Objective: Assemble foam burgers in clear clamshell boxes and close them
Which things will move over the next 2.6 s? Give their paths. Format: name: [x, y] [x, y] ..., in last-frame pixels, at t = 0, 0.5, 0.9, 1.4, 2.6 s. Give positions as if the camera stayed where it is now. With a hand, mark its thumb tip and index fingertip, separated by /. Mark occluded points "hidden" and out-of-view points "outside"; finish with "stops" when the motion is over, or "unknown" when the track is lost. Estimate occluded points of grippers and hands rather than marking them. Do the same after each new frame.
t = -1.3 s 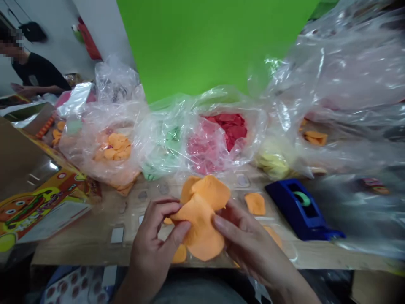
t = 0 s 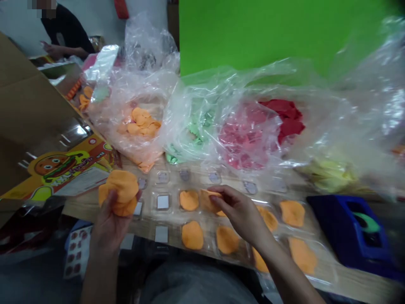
stack of orange foam slices: [119, 193] [117, 219] [133, 220] [109, 242] [111, 270]
orange foam slice: [211, 201] [160, 204] [157, 204] [151, 204] [151, 204]
orange foam slice: hidden hidden hidden [161, 215] [120, 234]
left hand: [118, 190]/[115, 175] [114, 215]/[114, 201] [128, 219]/[139, 204] [106, 230]/[121, 216] [110, 250]/[126, 229]
right hand: [210, 194]/[205, 192] [161, 214]/[156, 209] [154, 221]/[147, 203] [169, 201]/[169, 202] [130, 254]/[120, 233]

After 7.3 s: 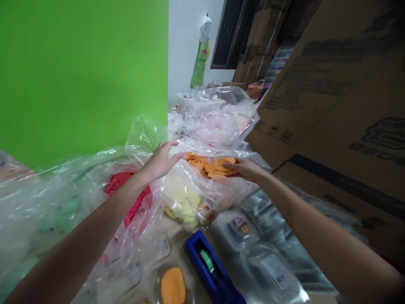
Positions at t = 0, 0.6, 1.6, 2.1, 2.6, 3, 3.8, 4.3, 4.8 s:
orange foam slice: hidden [174, 260] hidden outside outside outside [199, 179] hidden hidden
clear bag of orange foam slices: [212, 165] [196, 206] hidden hidden hidden hidden [195, 178] hidden hidden
left hand: [182, 152]/[178, 143] outside/[125, 257] unknown

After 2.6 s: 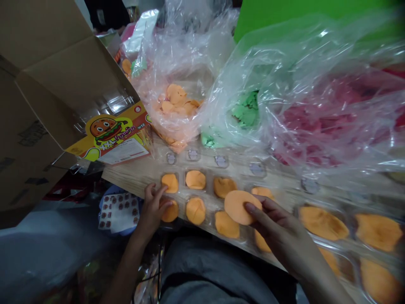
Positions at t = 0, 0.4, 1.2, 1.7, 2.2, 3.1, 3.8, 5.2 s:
orange foam slice: [243, 207] [185, 159] hidden hidden hidden hidden hidden hidden
right hand: [244, 202]/[237, 198] [185, 154]/[184, 156] unknown

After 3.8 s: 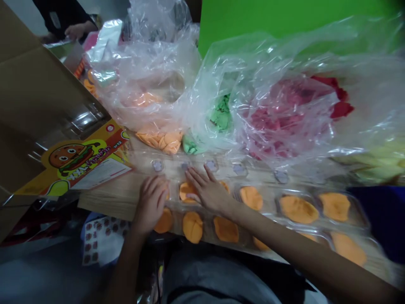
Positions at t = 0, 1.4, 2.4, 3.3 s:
left hand: [166, 189]/[171, 181] [290, 234]/[290, 215] [325, 242]/[328, 217] [402, 278]/[390, 266]
right hand: [186, 191]/[184, 173] [368, 252]/[365, 229] [330, 214]/[342, 197] [396, 284]/[376, 264]

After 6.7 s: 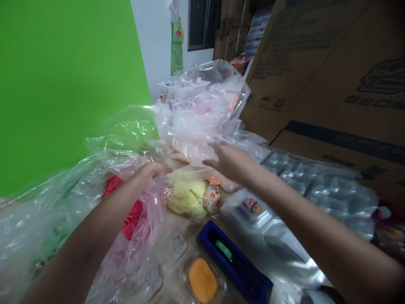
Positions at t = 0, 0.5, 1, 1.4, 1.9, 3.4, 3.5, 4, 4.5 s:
stack of yellow foam slices: hidden hidden [152, 150] [196, 277] outside outside outside outside outside

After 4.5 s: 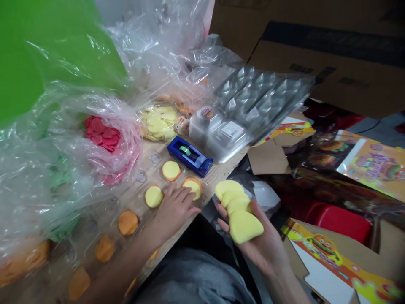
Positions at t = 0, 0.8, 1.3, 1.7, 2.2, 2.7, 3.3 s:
stack of yellow foam slices: [239, 211] [222, 205] [198, 223] [211, 220] [171, 240] [164, 239] [145, 238]
yellow foam slice: hidden hidden [180, 197] [172, 224] hidden hidden hidden
yellow foam slice: hidden hidden hidden hidden [159, 224] [120, 229] [111, 232]
left hand: [201, 210]/[196, 197] [196, 183]/[194, 183] [174, 192]/[175, 190] [170, 218]/[177, 216] [156, 220]/[160, 215] [113, 224]/[116, 221] [137, 246]/[137, 242]
right hand: [246, 197]/[231, 193] [229, 195]/[217, 191] [206, 201]/[186, 205] [213, 201]/[198, 202] [166, 221]/[155, 227] [156, 224]/[153, 222] [148, 213]/[141, 218]

